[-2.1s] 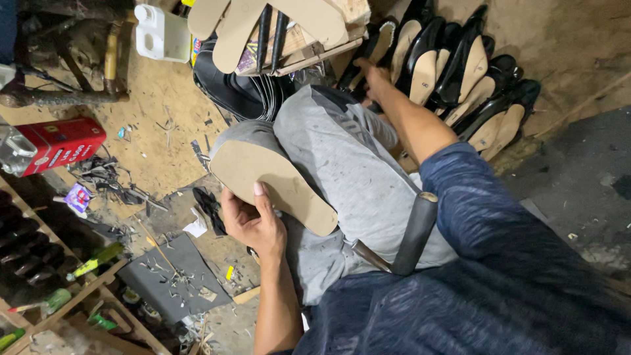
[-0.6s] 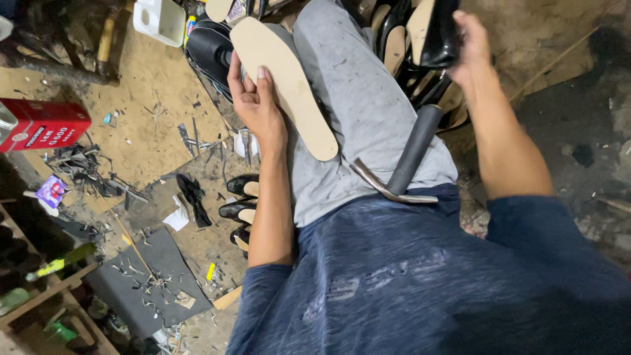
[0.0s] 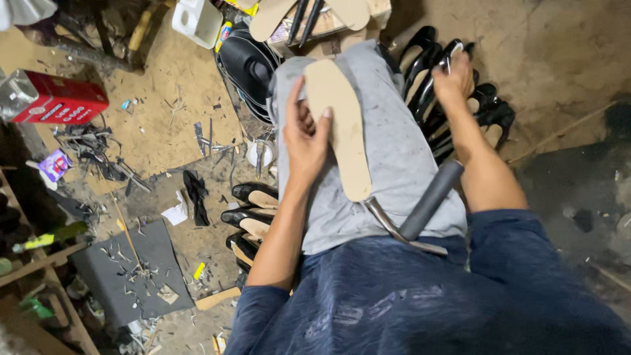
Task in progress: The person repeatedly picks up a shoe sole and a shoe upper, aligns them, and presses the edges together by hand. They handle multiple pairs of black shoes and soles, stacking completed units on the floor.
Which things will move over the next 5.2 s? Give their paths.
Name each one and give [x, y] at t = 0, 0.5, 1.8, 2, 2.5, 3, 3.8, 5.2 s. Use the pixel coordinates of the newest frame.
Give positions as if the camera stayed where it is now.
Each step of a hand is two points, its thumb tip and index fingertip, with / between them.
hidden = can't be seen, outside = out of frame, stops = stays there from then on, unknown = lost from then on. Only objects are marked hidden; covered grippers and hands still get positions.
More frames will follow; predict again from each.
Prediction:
beige shoe sole: [340, 123] [311, 78] [342, 130] [342, 130] [342, 130] [342, 130] [338, 133] [294, 176]
glossy black shoe: [442, 69] [441, 83] stops
glossy black shoe: [496, 128] hidden [488, 138] [493, 139] [490, 138] [507, 147] [264, 128] [242, 133]
left hand: [328, 112]/[299, 76] [289, 59]/[267, 40] [284, 105]/[276, 85] [288, 103]/[280, 82] [289, 100]/[281, 82] [292, 102]/[284, 83] [263, 117]/[243, 96] [272, 128]/[254, 99]
right hand: [434, 59]/[459, 39] [344, 25]/outside [468, 148]/[471, 151] [477, 147]/[474, 151] [494, 137]/[493, 144] [520, 140]/[508, 148] [347, 155]/[354, 105] [342, 156]/[347, 151]

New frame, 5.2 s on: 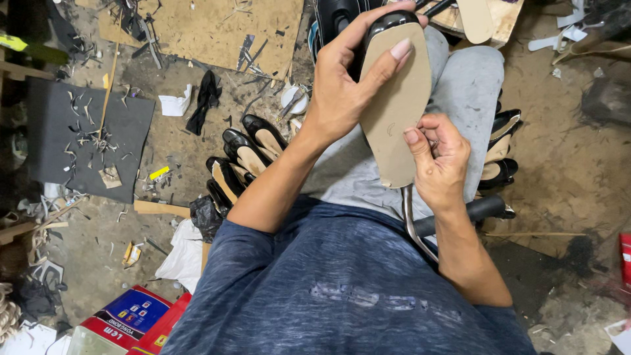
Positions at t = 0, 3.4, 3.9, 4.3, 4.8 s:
beige shoe sole: [396, 104] [360, 85] [362, 87] [364, 74] [438, 114]
glossy black shoe: [380, 35] hidden hidden hidden [439, 68]
right hand: [407, 129]/[411, 128] [369, 130]/[381, 120] [368, 129]/[380, 120] [377, 139]/[388, 135] [383, 181]/[424, 130]

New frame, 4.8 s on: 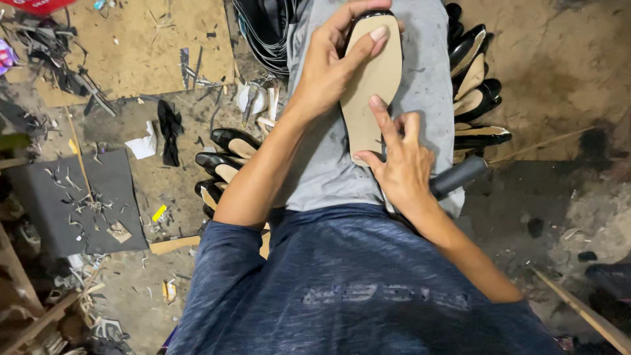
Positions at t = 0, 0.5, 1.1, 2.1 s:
beige shoe sole: [372, 87] [375, 93] [360, 44] [365, 69]
glossy black shoe: [363, 30] [389, 107] hidden [353, 77]
left hand: [385, 29]/outside [389, 36]/[384, 23] [398, 67]/[406, 26] [367, 99]/[404, 28]
right hand: [357, 159]/[375, 99] [356, 153]/[384, 74] [437, 57]/[432, 42] [382, 45]/[376, 50]

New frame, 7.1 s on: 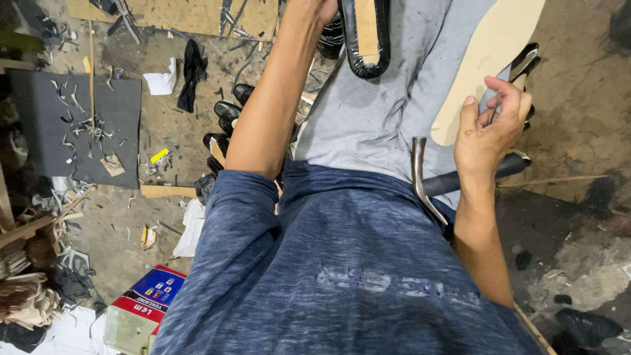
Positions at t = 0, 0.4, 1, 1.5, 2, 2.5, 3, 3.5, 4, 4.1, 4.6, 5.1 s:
glossy black shoe: hidden [369, 13] [410, 20] [252, 93] [275, 111] [256, 100] [256, 100] [256, 100] [256, 100] [256, 100] [281, 87] [274, 79]
right hand: [472, 102]/[487, 85] [475, 93]/[484, 80] [428, 60]/[457, 22] [557, 90]/[573, 76] [571, 105]/[583, 95] [550, 92]/[559, 83] [521, 93]/[527, 87] [523, 98]/[528, 95] [521, 93]/[525, 90] [519, 91]/[521, 88] [513, 90]/[517, 85] [510, 151]/[513, 147]

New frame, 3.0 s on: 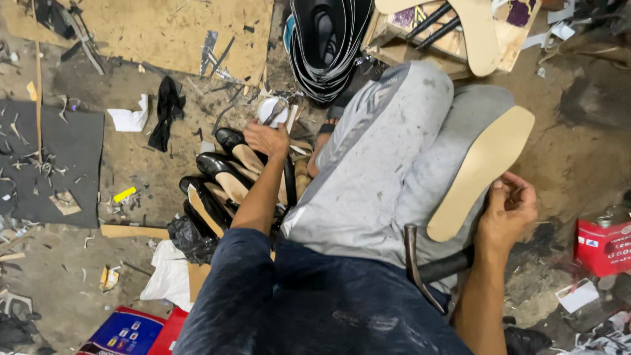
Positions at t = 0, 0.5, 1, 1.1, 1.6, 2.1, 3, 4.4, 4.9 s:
beige shoe sole: [482, 171] [482, 171] [482, 171] [482, 171] [482, 171] [482, 171] [482, 171] [494, 168] [441, 151]
glossy black shoe: [243, 154] [243, 154] [243, 154] [243, 154] [267, 133] [262, 130] stops
glossy black shoe: [487, 232] [487, 232] [487, 232] [487, 232] [487, 232] [487, 232] [502, 238] [414, 169] [420, 194]
left hand: [283, 119]/[249, 118] [298, 95]/[270, 54] [298, 156]/[258, 144] [297, 154]/[259, 141] [276, 119]/[255, 113] [421, 87]/[431, 64] [411, 92]/[423, 73] [395, 95]/[392, 50] [425, 111]/[424, 62]
right hand: [498, 180]/[503, 173] [499, 183]/[503, 179] [498, 179]/[501, 176] [497, 178]/[498, 174] [493, 178]/[495, 174] [477, 203]/[479, 199] [475, 218]/[466, 212] [484, 196]/[493, 178] [442, 181]/[440, 176]

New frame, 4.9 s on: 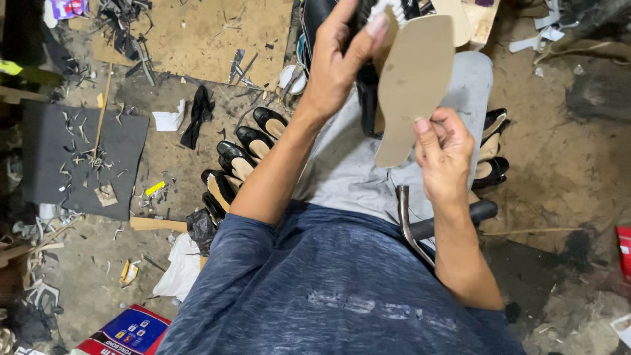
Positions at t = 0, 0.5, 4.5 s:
beige shoe sole: [414, 87] [403, 83] [417, 132]
glossy black shoe: [371, 69] [370, 52] hidden
left hand: [386, 31]/outside [403, 36]/[397, 11] unknown
right hand: [421, 121]/[421, 120] [414, 118]/[412, 119] [385, 169]/[434, 107]

